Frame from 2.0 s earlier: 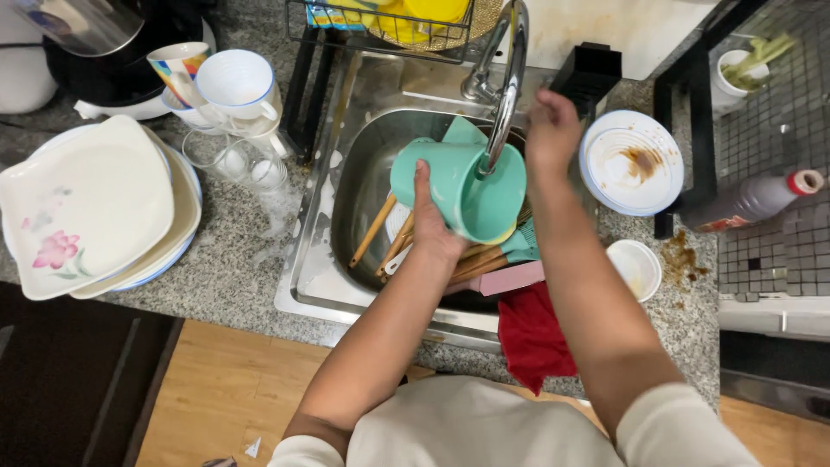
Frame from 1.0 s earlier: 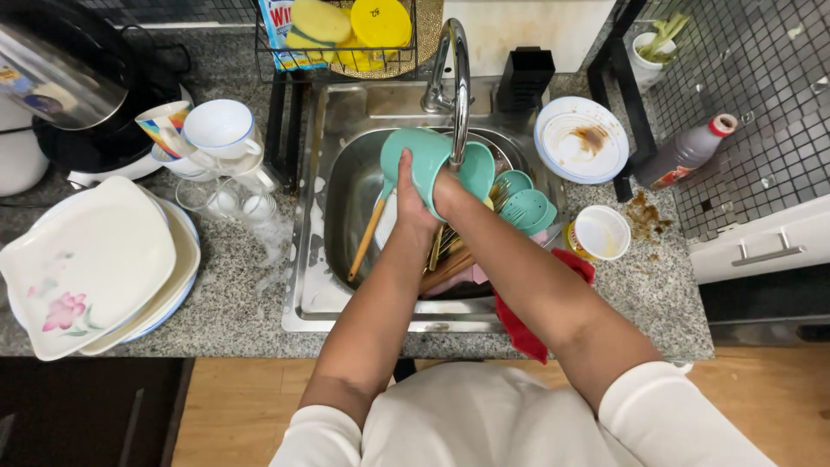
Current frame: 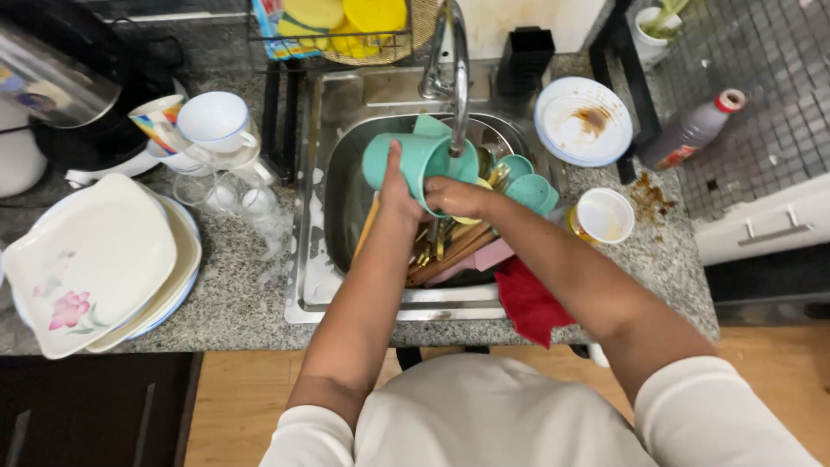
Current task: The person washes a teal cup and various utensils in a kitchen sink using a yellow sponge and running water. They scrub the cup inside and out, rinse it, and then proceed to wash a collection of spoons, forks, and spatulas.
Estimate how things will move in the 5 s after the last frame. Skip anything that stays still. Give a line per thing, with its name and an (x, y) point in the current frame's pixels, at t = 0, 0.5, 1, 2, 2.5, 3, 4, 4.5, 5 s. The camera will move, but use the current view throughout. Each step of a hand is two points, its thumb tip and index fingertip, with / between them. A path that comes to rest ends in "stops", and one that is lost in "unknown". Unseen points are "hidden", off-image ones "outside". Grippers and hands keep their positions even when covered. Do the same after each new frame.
teal plastic cup: (418, 169) (403, 161) (424, 161) (409, 155) (397, 157) (431, 160) (424, 148) (397, 156) (424, 160)
left hand: (395, 144)/(425, 151) (391, 148)/(420, 142) (403, 145)/(431, 153) (398, 134)/(429, 144) (378, 163)/(416, 154) (399, 146)/(438, 155) (382, 140)/(413, 148) (374, 158)/(407, 154) (396, 149)/(427, 155)
right hand: (423, 202)/(410, 195) (430, 161)/(417, 154) (409, 177)/(403, 173) (438, 211)/(420, 197) (423, 180)/(405, 156) (410, 161)/(418, 147) (426, 196)/(406, 179) (410, 176)/(395, 161) (406, 153)/(399, 159)

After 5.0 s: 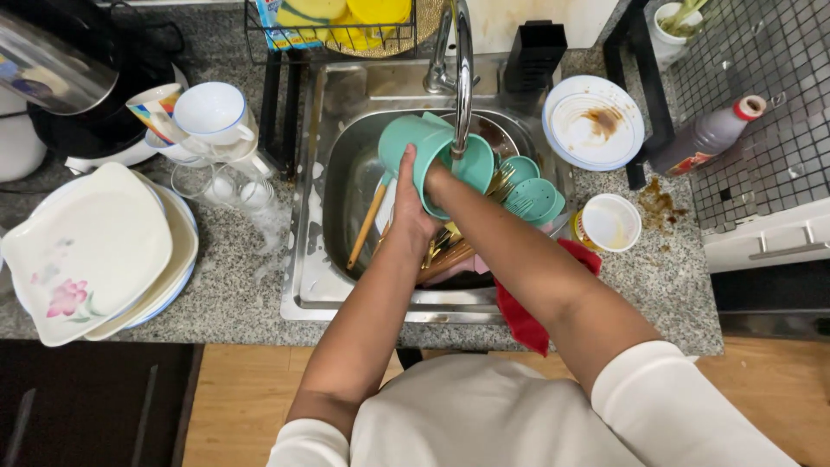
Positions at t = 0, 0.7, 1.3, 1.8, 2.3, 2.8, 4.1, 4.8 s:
teal plastic cup: (433, 160) (415, 162) (396, 153) (423, 152) (392, 146) (383, 134) (478, 164) (489, 166)
left hand: (405, 149)/(436, 154) (386, 133)/(433, 143) (376, 160)/(413, 150) (399, 139)/(433, 143) (380, 130)/(381, 140) (405, 127)/(344, 159) (465, 147)/(425, 154) (438, 135)/(452, 143)
right hand: (413, 152)/(406, 158) (446, 214)/(416, 200) (415, 172)/(409, 163) (425, 175)/(420, 150) (428, 156)/(427, 145) (438, 159)/(430, 157) (521, 158)/(547, 142) (534, 147)/(533, 111)

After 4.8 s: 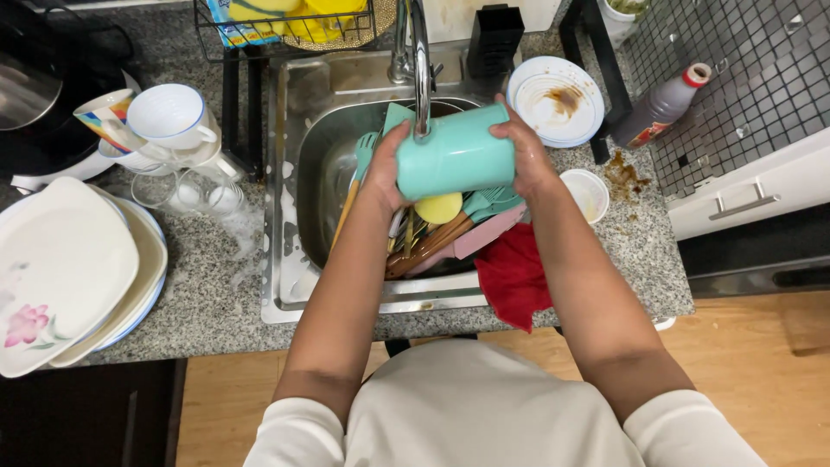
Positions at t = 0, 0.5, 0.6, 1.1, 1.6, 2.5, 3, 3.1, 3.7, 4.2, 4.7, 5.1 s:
teal plastic cup: (456, 153) (414, 158) (418, 160) (412, 158) (414, 152) (422, 161) (396, 159) (391, 158) (390, 174) (411, 156) (443, 182) (453, 191)
left hand: (405, 124)/(420, 133) (378, 154)/(358, 134) (383, 161)/(355, 132) (362, 143)/(364, 144) (378, 149)/(350, 131) (364, 137)/(392, 149) (339, 148)/(338, 148) (335, 146)/(353, 157) (333, 164)/(360, 173) (367, 180)/(408, 183) (386, 144)/(395, 140) (417, 129)/(431, 129)
right hand: (496, 131)/(495, 98) (431, 157)/(452, 116) (444, 146)/(467, 117) (449, 151)/(448, 146) (444, 146)/(446, 133) (459, 167)/(456, 149) (432, 156)/(431, 141) (428, 163)/(427, 147) (445, 144)/(432, 121) (451, 141)/(448, 95) (424, 204)/(457, 92) (443, 209)/(459, 101)

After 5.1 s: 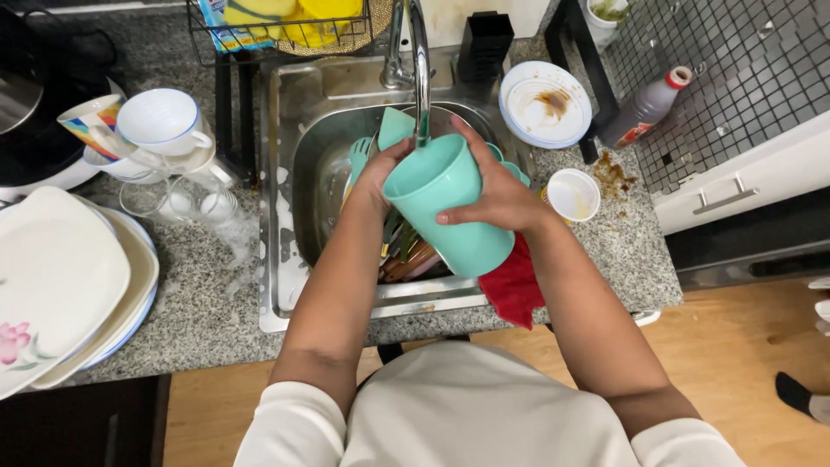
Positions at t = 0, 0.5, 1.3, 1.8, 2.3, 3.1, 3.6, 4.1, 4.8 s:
teal plastic cup: (449, 204) (451, 195) (441, 191) (443, 191) (443, 173) (433, 182) (444, 195) stops
left hand: (408, 138)/(421, 138) (415, 132)/(431, 137) (443, 121)/(459, 129) (401, 185)/(434, 120) (427, 225)/(423, 111) (435, 169)/(428, 113) (443, 101)/(451, 103) (452, 106)/(451, 81) (451, 97)/(452, 77)
right hand: (440, 223)/(452, 114) (445, 214)/(464, 105) (440, 223)/(494, 126) (441, 227)/(485, 133) (444, 230)/(479, 133) (431, 121)/(424, 117) (449, 98)/(445, 97) (451, 73)/(448, 79) (445, 58)/(444, 62)

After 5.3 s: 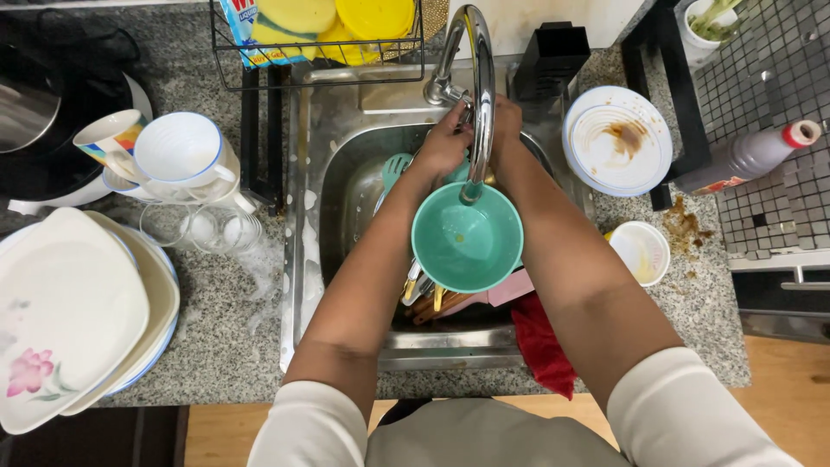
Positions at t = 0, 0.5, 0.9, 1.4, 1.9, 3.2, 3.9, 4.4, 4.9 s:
teal plastic cup: (467, 237) (467, 237) (467, 237) (455, 293) (425, 335) (430, 323) (457, 361) (498, 362) (613, 382)
left hand: (473, 134)/(464, 102) (467, 142)/(466, 115) (419, 196)/(433, 174) (387, 288)/(426, 255) (354, 291)/(367, 279) (377, 316)/(427, 303) (454, 457)/(436, 331) outside/(471, 354) outside/(589, 382)
right hand: (481, 98)/(474, 99) (476, 112)/(467, 109) (495, 229)/(479, 211) (436, 380)/(525, 283) (442, 363)/(484, 285) (493, 341)/(452, 301) (551, 380)/(500, 328) (610, 392)/(554, 345) (787, 449)/(698, 388)

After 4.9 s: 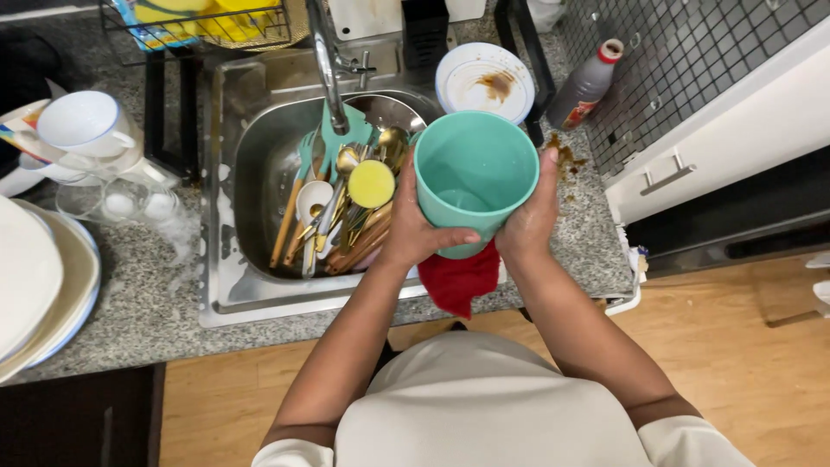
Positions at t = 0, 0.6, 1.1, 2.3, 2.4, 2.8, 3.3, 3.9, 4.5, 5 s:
teal plastic cup: (475, 179) (569, 186) (606, 184) (616, 177) (615, 179) (624, 177) (603, 158) stops
round yellow sponge: (371, 184) (371, 184) (371, 184) (371, 184) (371, 184) (371, 184) (371, 184) (371, 184) (388, 136) (409, 148)
left hand: (477, 239)/(428, 140) (577, 256)/(529, 148) (614, 242)/(575, 141) (623, 227)/(588, 136) (624, 228)/(591, 134) (625, 231)/(593, 132) (581, 193)/(554, 119) (402, 161)/(368, 121) (373, 173)/(366, 133) (370, 160)/(359, 134)
right hand: (558, 155)/(511, 141) (669, 171)/(612, 157) (697, 173)/(649, 151) (701, 169)/(656, 148) (700, 171)/(656, 149) (711, 166)/(667, 144) (712, 135)/(674, 102) (413, 141)/(398, 123) (379, 150)/(374, 115) (382, 140)/(388, 128)

